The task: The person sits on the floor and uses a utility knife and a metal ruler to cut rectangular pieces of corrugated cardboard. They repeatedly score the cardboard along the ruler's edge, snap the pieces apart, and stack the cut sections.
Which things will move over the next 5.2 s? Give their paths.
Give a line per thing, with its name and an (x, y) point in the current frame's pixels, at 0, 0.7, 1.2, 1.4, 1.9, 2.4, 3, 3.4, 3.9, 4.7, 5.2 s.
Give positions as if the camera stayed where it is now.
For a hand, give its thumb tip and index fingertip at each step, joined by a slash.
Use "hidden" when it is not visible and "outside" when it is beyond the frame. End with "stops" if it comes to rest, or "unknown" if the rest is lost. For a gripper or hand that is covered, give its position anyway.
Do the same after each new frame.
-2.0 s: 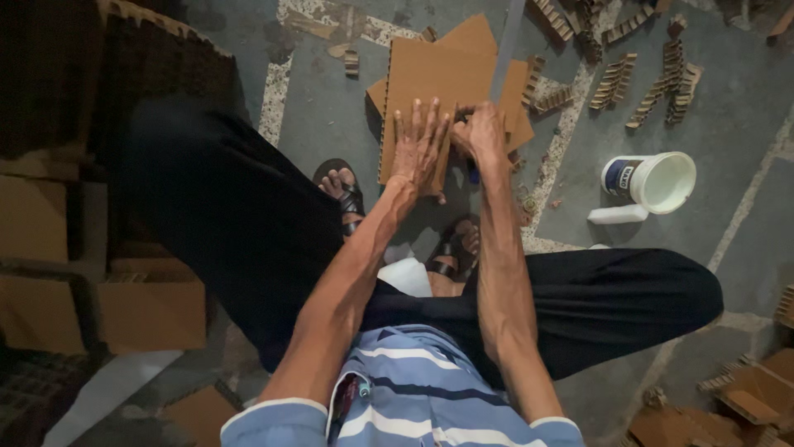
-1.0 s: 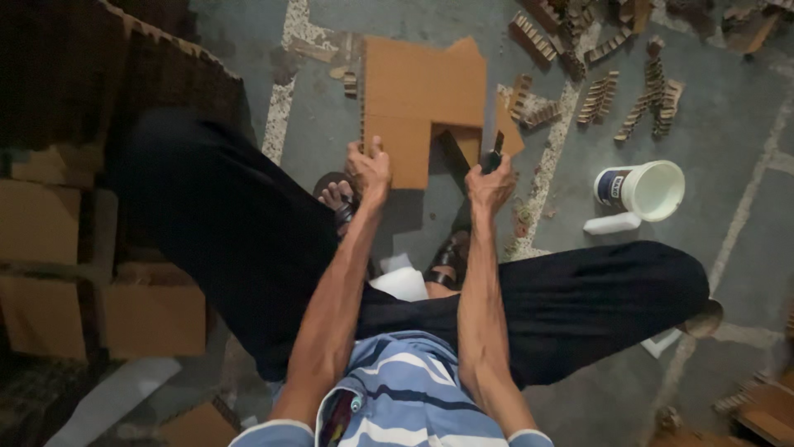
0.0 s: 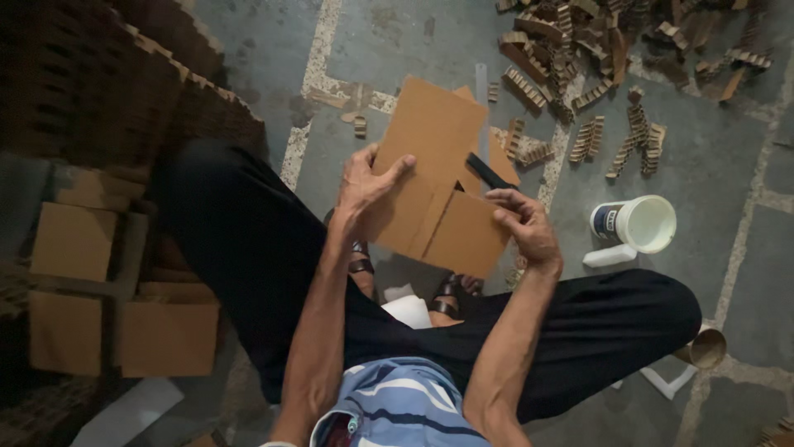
notched honeycomb cardboard panel with folds: (432, 180) (447, 173) (465, 188) (465, 192) (466, 201) (491, 216) (474, 221) (472, 219) (473, 224) (469, 219) (467, 219)
black and blue utility knife: (489, 175) (521, 190) stops
left hand: (416, 158)/(401, 149) (434, 166)/(424, 161) (457, 190)/(446, 174) (455, 194)/(450, 180) (460, 197)/(453, 179) (468, 219)/(467, 164) (473, 254)/(479, 224) (470, 247)/(464, 226) (466, 243)/(471, 221) (472, 238)/(475, 211) (473, 241)/(474, 214)
right hand: (496, 213)/(491, 198) (552, 173)/(546, 161) (530, 173)/(505, 146) (540, 173)/(500, 164) (525, 177)/(495, 167) (490, 215)/(495, 186) (474, 217)/(486, 198) (475, 214)/(477, 199) (479, 203)/(476, 198) (483, 222)/(504, 185) (485, 205)/(480, 195)

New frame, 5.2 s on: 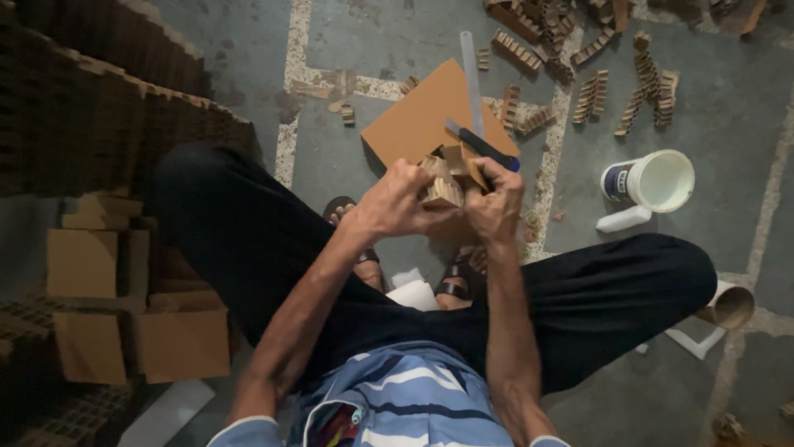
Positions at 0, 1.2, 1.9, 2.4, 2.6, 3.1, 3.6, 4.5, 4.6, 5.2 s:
notched honeycomb cardboard panel with folds: (453, 192) (452, 202) (449, 199) (454, 201) (451, 198) (442, 200) (431, 174) (410, 192) (409, 188) (404, 202)
long honeycomb cardboard strip: (457, 161) (461, 143) (483, 132) (679, 84) (542, 105) stops
honeycomb cardboard strip: hidden hidden hidden hidden hidden hidden (484, 198) (465, 190) (469, 183) (510, 227)
left hand: (454, 212)/(453, 184) (441, 208)/(449, 179) (444, 215)/(447, 179) (439, 207)/(448, 178) (436, 205)/(445, 171) (426, 211)/(436, 178) (415, 202)/(387, 142) (425, 244)/(435, 222) (427, 243)/(437, 223) (420, 254)/(426, 221)
right hand: (469, 175)/(462, 166) (522, 182)/(511, 132) (469, 170)/(473, 171) (601, 125)/(620, 114) (519, 166)/(527, 136) (466, 215)/(469, 190) (475, 201)/(484, 190) (465, 201)/(482, 175) (466, 195)/(481, 178) (552, 161)/(543, 174)

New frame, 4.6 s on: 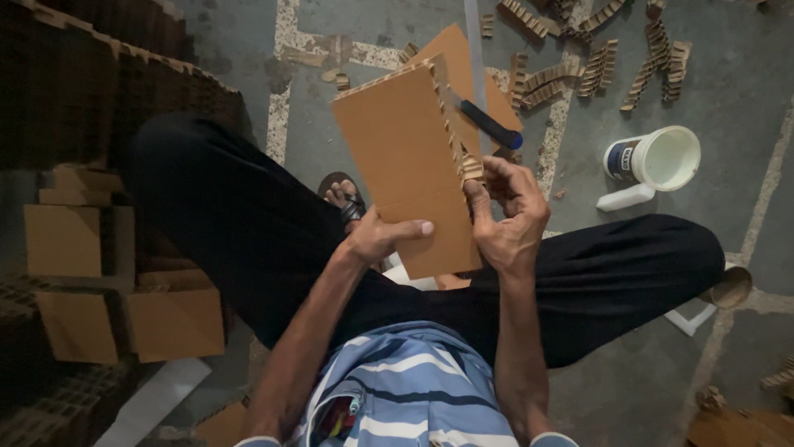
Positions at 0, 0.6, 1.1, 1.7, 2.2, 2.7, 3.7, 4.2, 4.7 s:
notched honeycomb cardboard panel with folds: (407, 171) (400, 185) (425, 162) (457, 155) (456, 159) (444, 167) (445, 185) (451, 183) (432, 116)
honeycomb cardboard strip: (471, 168) (512, 212) hidden hidden outside stops
short honeycomb cardboard strip: hidden hidden hidden hidden hidden (444, 155) (477, 162) (558, 149) hidden
left hand: (425, 228)/(435, 207) (418, 240)/(424, 205) (431, 225)/(438, 195) (436, 177)/(437, 159) (453, 190)/(442, 165) (447, 179)/(442, 164) (442, 213)/(447, 185) (448, 206)/(458, 161) (438, 193)/(433, 139)
right hand: (467, 179)/(483, 161) (557, 142)/(547, 156) (598, 101)/(721, 39) (503, 146)/(516, 122) (502, 136)/(526, 108) (447, 177)/(469, 153) (495, 146)/(493, 157) (608, 132)/(562, 141) (575, 97)/(618, 71)

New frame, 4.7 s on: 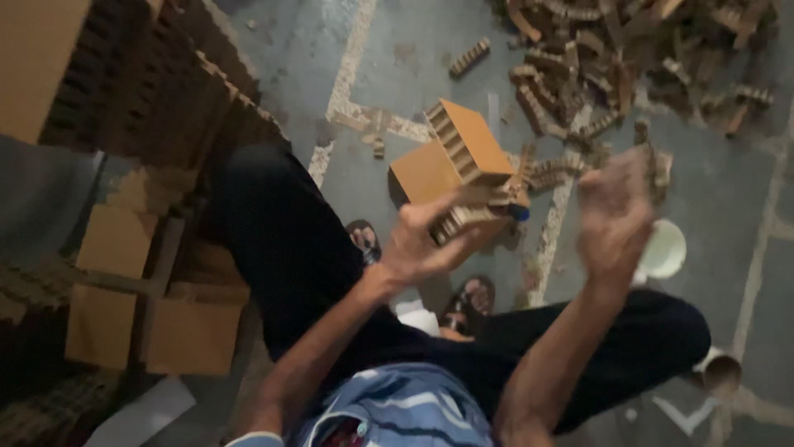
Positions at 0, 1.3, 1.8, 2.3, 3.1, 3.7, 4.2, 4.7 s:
notched honeycomb cardboard panel with folds: (469, 174) (445, 237) (44, 377) (140, 330) stops
L-shaped honeycomb cardboard panel: (424, 171) (424, 171) (424, 171) (424, 171) (461, 153) (463, 155) stops
black and blue utility knife: (511, 209) (511, 209) (511, 209) (511, 209) (497, 184) (469, 145) stops
left hand: (472, 237)/(474, 190) (382, 318)/(373, 228) unknown
right hand: (592, 175)/(624, 161) (509, 209)/(485, 196) (229, 345)/(225, 301) (470, 214)/(469, 197) (486, 203)/(506, 199) (470, 164)/(477, 142) (467, 158)/(472, 139) (462, 154)/(466, 135)

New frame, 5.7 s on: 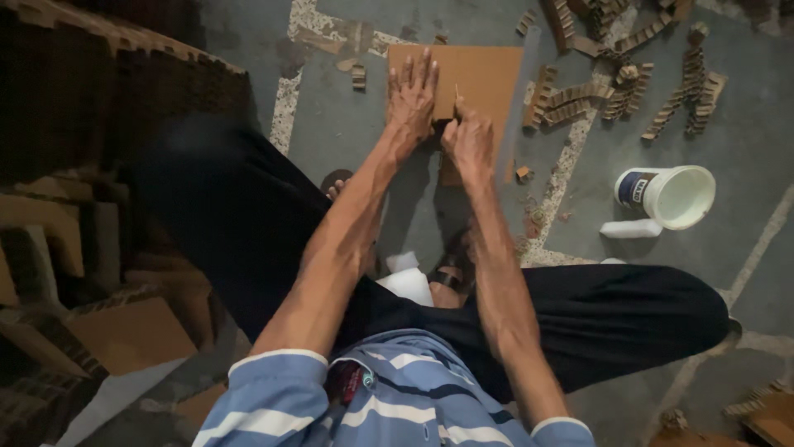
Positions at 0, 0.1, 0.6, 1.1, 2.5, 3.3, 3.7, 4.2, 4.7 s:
black and blue utility knife: (458, 114) (459, 118) (495, 170) (484, 184) (470, 180) stops
metal ruler: (517, 104) (517, 104) (524, 115) (497, 131) (465, 127) stops
left hand: (430, 124)/(433, 62) (428, 126)/(433, 62) (425, 116)/(436, 59) (428, 125)/(457, 78) (455, 139)/(461, 71) stops
right hand: (455, 122)/(459, 103) (455, 129)/(459, 109) (481, 180)/(499, 169) (474, 195)/(485, 179) (461, 180)/(469, 163) stops

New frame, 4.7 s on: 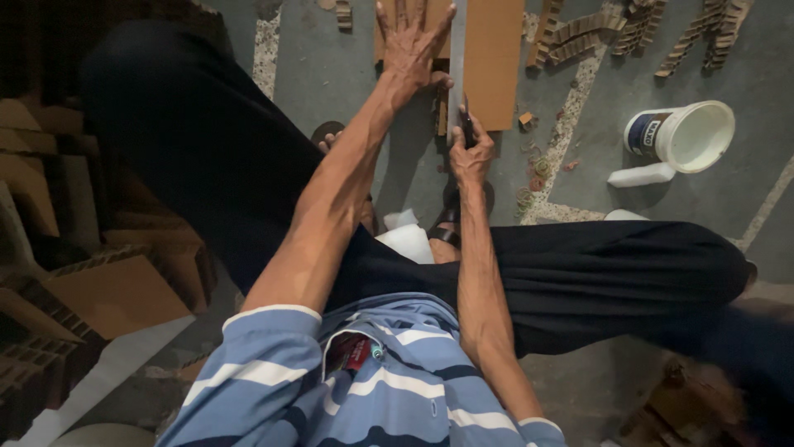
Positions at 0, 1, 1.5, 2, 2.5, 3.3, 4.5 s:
black and blue utility knife: (466, 127) (466, 130) (475, 127) (477, 35) (472, 19) (476, 7) (474, 120)
metal ruler: (458, 60) (456, 47) (457, 42) (456, 48) (455, 57) (456, 49) (461, 24)
left hand: (448, 87)/(453, 3) (447, 96)/(452, 10) (447, 91)/(455, 1) (446, 77)/(453, 7) (445, 86)/(456, 6) (440, 67)/outside (451, 63)/outside
right hand: (457, 129)/(464, 107) (455, 132)/(462, 109) (465, 124)/(478, 110) (472, 44)/(483, 18) (469, 13)/outside (465, 10)/outside (473, 124)/(476, 104)

